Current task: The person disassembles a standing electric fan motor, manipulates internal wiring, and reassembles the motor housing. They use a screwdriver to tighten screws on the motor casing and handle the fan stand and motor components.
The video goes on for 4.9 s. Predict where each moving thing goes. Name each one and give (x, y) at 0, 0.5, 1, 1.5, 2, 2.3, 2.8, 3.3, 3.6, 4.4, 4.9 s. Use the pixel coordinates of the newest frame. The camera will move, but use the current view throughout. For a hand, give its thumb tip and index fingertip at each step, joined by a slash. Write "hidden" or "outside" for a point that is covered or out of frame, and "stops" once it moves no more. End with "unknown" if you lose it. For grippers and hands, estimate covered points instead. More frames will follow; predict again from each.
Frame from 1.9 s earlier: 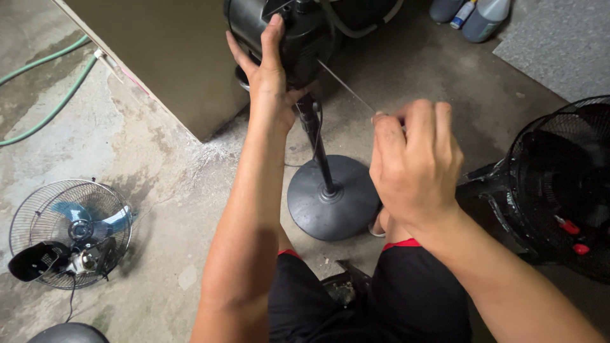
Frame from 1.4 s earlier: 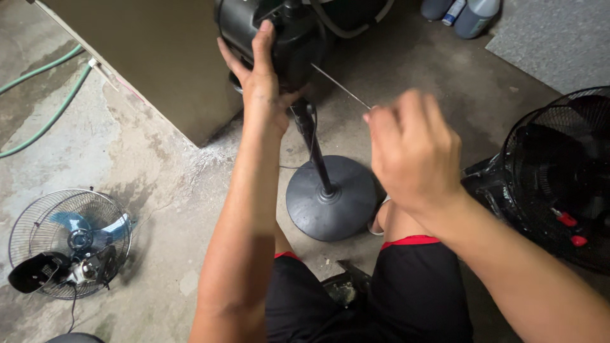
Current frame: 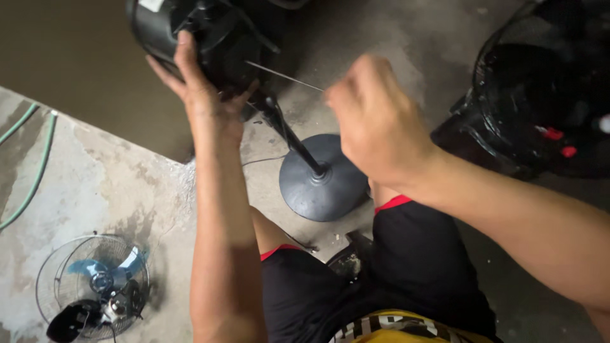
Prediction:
green-handled screwdriver: (316, 89) (320, 93) (323, 97) (330, 104) (338, 110) (339, 109) (324, 126) (332, 135) (341, 172) (359, 183) (350, 194)
black standing fan motor head: (197, 40) (205, 45) (206, 47) (214, 50) (225, 46) (295, 58) stops
left hand: (184, 40)/(147, 55) (191, 43)/(154, 59) (195, 43)/(156, 62) (204, 52)/(161, 60) (217, 54)/(179, 72) (300, 109)/(306, 95) (298, 111)/(307, 105) (305, 116)/(311, 116) (322, 130)/(329, 132) (329, 152)/(331, 150) (321, 153)/(325, 153)
right hand: (331, 103)/(337, 95) (335, 108)/(339, 98) (336, 111)/(343, 104) (336, 119)/(354, 118) (349, 128)/(364, 117) (353, 128)/(363, 119) (355, 156)/(349, 131) (357, 166)/(371, 150) (349, 202)/(364, 193) (379, 219)/(396, 202) (379, 232)/(387, 216)

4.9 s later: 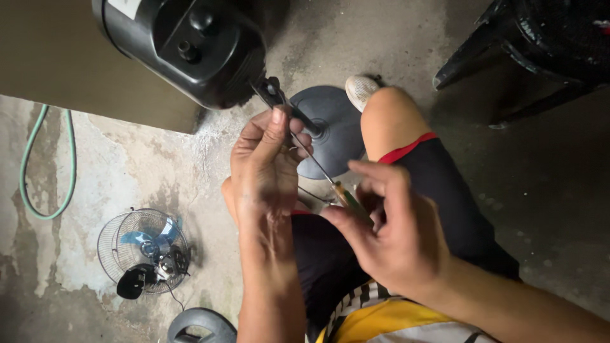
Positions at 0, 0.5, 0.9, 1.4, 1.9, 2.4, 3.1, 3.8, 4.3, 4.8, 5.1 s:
green-handled screwdriver: (313, 158) (318, 154) (422, 128) (216, 101) (213, 81) (320, 57) (325, 137) (322, 120) (324, 124) (329, 116) (329, 126)
black standing fan motor head: (181, 43) (181, 43) (181, 43) (173, 49) (161, 45) (184, 59) (175, 49) (178, 58) (186, 63) (187, 63) (192, 59)
left hand: (275, 114)/(284, 110) (275, 111)/(279, 118) (115, 99)/(115, 105) outside/(140, 1) outside (139, 69)/(136, 42) (246, 94)/(137, 39) (243, 86)/(163, 42) (247, 85)/(165, 43) (247, 87)/(161, 41) (247, 86)/(160, 39)
right hand: (342, 203)/(355, 180) (340, 193)/(352, 174) (338, 167)/(356, 139) (199, 109)/(245, 78) (195, 104)/(238, 53) (270, 71)/(297, 25) (353, 164)/(349, 140) (350, 155)/(349, 132) (359, 150)/(370, 139) (362, 149)/(377, 135) (333, 123)/(340, 104)

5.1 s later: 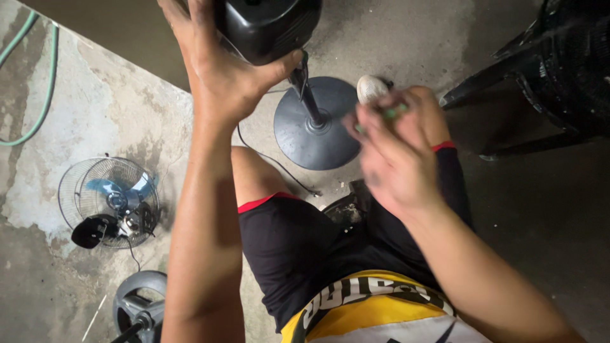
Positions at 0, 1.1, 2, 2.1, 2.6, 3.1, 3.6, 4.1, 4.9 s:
green-handled screwdriver: (367, 124) (355, 68) (331, 112) (321, 118) (318, 122) (305, 115) (318, 119) (338, 122) (357, 102)
black standing fan motor head: (265, 13) (252, 9) (254, 10) (256, 9) (262, 9) (257, 8) (255, 6) (250, 9) (251, 13)
right hand: (373, 122)/(385, 104) (338, 87)/(352, 79) (320, 110)/(319, 75) (312, 101)/(311, 59) (313, 99)/(312, 58) (300, 96)/(308, 50) (308, 93)/(313, 59) (321, 90)/(316, 61) (328, 79)/(317, 54)

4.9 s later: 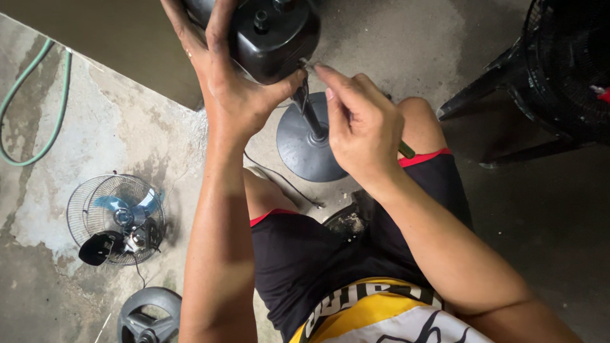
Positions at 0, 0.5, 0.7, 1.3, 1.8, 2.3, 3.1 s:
green-handled screwdriver: (358, 109) (364, 107) (372, 105) (341, 100) (326, 142) (309, 144) (331, 140)
black standing fan motor head: (259, 29) (260, 29) (258, 29) (264, 24) (267, 25) (257, 26) (246, 23)
left hand: (292, 82)/(227, 10) (290, 82)/(226, 6) (292, 80)/(225, 3) (298, 73)/(232, 2) (306, 73)/(242, 5) (302, 70)/(241, 9) (298, 75)/(231, 5)
right hand: (331, 87)/(321, 65) (333, 85)/(317, 64) (334, 85)/(316, 65) (319, 72)/(339, 57) (317, 105)/(321, 60) (305, 92)/(310, 51) (312, 91)/(319, 51)

